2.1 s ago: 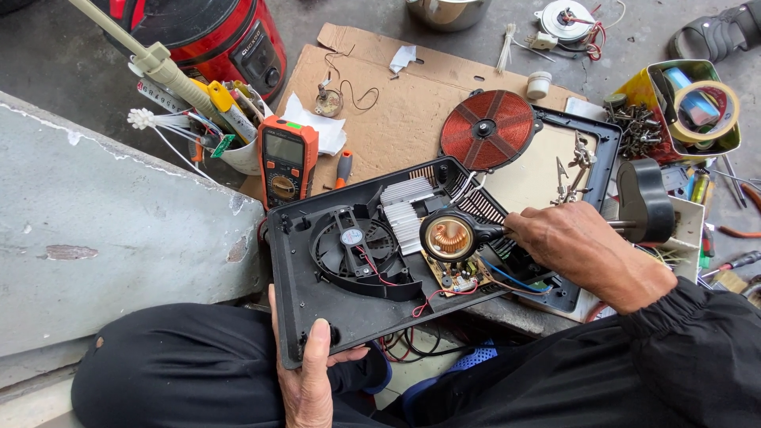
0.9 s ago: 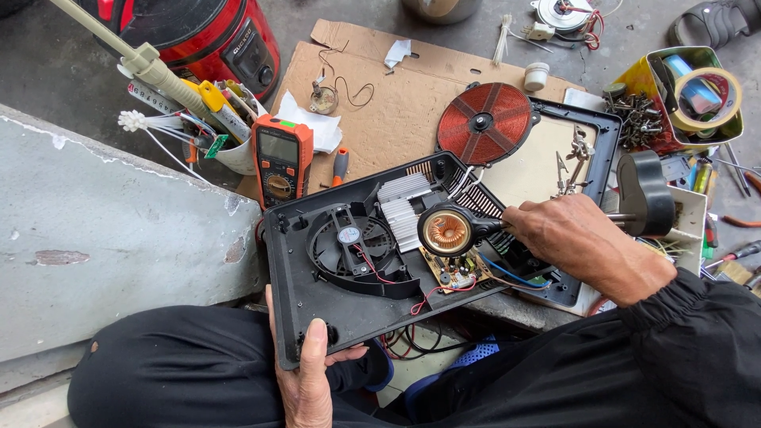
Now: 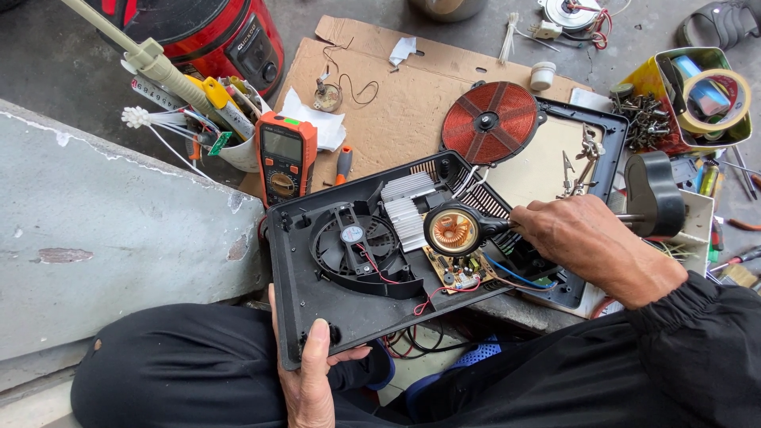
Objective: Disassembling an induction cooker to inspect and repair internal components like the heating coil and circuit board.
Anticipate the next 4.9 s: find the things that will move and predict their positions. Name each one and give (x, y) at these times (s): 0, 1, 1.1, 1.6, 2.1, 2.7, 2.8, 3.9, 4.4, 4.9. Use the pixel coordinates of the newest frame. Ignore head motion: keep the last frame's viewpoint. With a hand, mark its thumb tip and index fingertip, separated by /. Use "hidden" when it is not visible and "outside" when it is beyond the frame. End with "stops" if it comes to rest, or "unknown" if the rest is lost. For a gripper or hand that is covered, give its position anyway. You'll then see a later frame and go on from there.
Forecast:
magnifying glass with clip stand: (453, 229) (464, 209) (462, 217) (456, 228) (456, 233) (448, 235) (449, 236) (457, 201) (471, 187) (455, 231)
left hand: (322, 331)/(275, 283) (304, 330)/(277, 286) (300, 330)/(277, 288) (295, 334)/(273, 290) (295, 337)/(275, 293) (299, 340)/(276, 293) (300, 340)/(277, 293) (301, 338)/(279, 291) (296, 331)/(293, 293) (288, 332)/(286, 291)
right hand: (527, 233)/(530, 229) (532, 212)/(533, 206) (527, 216)/(533, 212) (523, 219)/(529, 216) (524, 219)/(528, 220) (515, 223)/(518, 222) (516, 225)/(517, 221) (524, 191)/(529, 189) (536, 190)/(532, 182) (521, 210)/(513, 201)

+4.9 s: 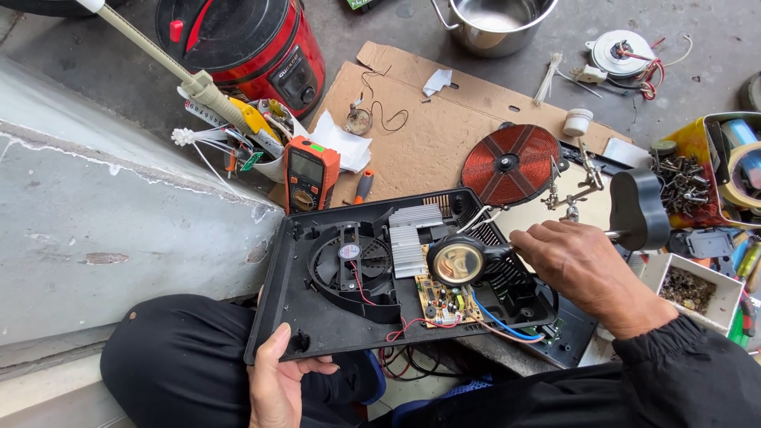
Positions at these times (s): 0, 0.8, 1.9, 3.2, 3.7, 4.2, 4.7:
left hand: (281, 334)/(289, 294) (277, 331)/(296, 301) (278, 334)/(299, 304) (280, 334)/(305, 309) stops

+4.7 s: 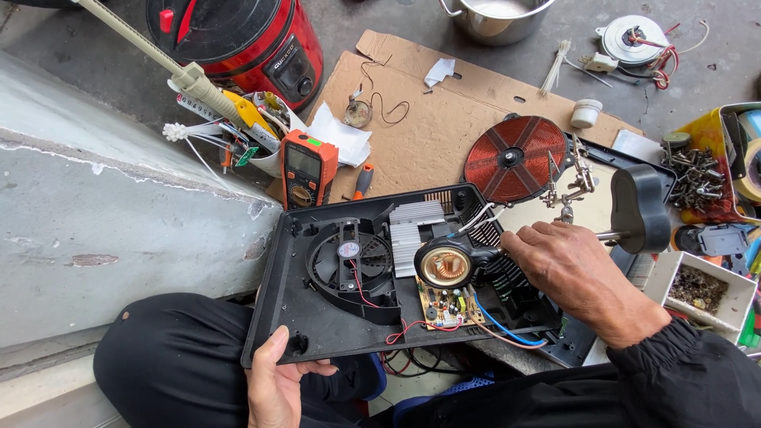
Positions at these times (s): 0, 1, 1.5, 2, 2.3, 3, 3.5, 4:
left hand: (277, 338)/(303, 313) (281, 337)/(305, 308) (283, 335)/(309, 311) (286, 336)/(301, 301) (286, 337)/(292, 295) (281, 328)/(310, 308) stops

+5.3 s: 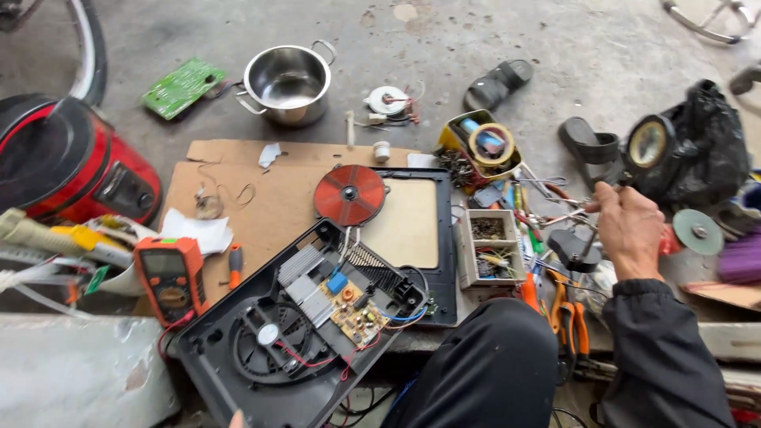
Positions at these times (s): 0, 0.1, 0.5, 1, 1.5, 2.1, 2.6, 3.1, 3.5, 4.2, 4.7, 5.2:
black induction cooker base with fan and circuit board: hidden hidden (327, 319) (330, 313) (340, 317) (339, 312) (339, 309) (342, 311) (328, 303) (331, 303) (341, 297) (343, 297)
black cooker top cover with beige panel: (402, 238) (402, 238) (402, 238) (402, 238) (402, 238) (402, 238) (402, 238) (418, 231) (436, 231) (497, 219) (489, 215) (497, 215)
right hand: (607, 185)/(599, 209) (603, 182)/(599, 198) (604, 194)/(593, 193) (599, 211)/(595, 214) (437, 248)/(436, 246) (438, 310)/(441, 285) (467, 304)/(486, 297) (478, 293)/(477, 292) (522, 278)/(515, 283) (607, 261)/(602, 258) (591, 262)/(593, 258) (578, 250)/(595, 249)

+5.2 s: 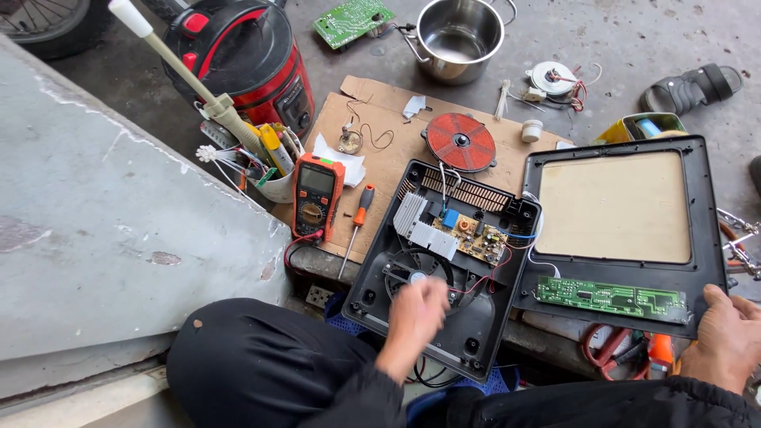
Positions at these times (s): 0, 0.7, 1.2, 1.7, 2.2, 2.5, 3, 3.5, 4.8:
left hand: (443, 290)/(445, 297) (430, 221)/(433, 224) (437, 218)/(428, 218) (435, 217)/(428, 219) (434, 217)/(427, 222) (436, 217)/(428, 218) (438, 218)/(431, 216) (398, 216)/(401, 225) (380, 225)/(371, 251)
right hand: (715, 289)/(738, 292) (681, 228)/(681, 221) (677, 227)/(678, 221) (659, 226)/(661, 220) (659, 230)/(662, 224) (654, 232)/(659, 226) (640, 227)/(641, 224) (654, 237)/(653, 233) outside

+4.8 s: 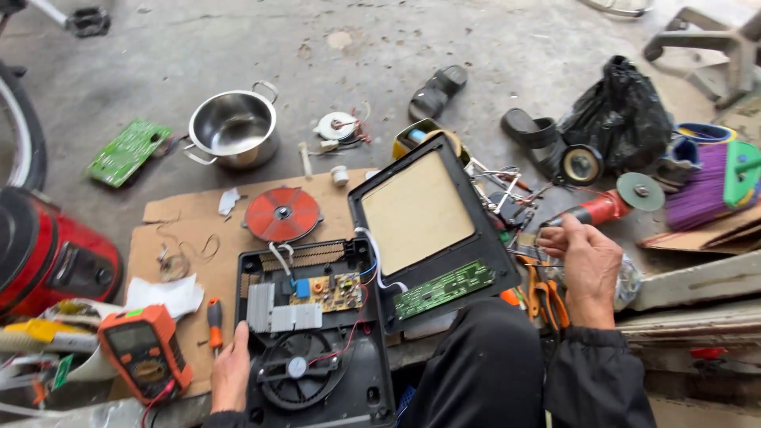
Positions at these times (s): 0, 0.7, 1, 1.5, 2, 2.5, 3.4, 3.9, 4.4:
black induction cooker base with fan and circuit board: (312, 335) (289, 324) (289, 326) (296, 339) (310, 339) (313, 332) hidden hidden (310, 322)
black cooker top cover with beige panel: (426, 232) (426, 232) (426, 232) (419, 231) (425, 231) (449, 213) (447, 85) (452, 95) (432, 95)
left hand: (242, 327)/(251, 355) (223, 326)/(229, 338) (226, 321)/(213, 320) (228, 324)/(233, 339) (232, 332)/(242, 348) (239, 327)/(248, 344) unknown
right hand: (564, 222)/(548, 236) (498, 250)/(498, 243) (499, 257)/(491, 251) (482, 268)/(485, 256) (499, 255)/(503, 248) (530, 221)/(527, 213) (509, 109)/(510, 110) (502, 121)/(506, 124) (577, 172)/(579, 164)

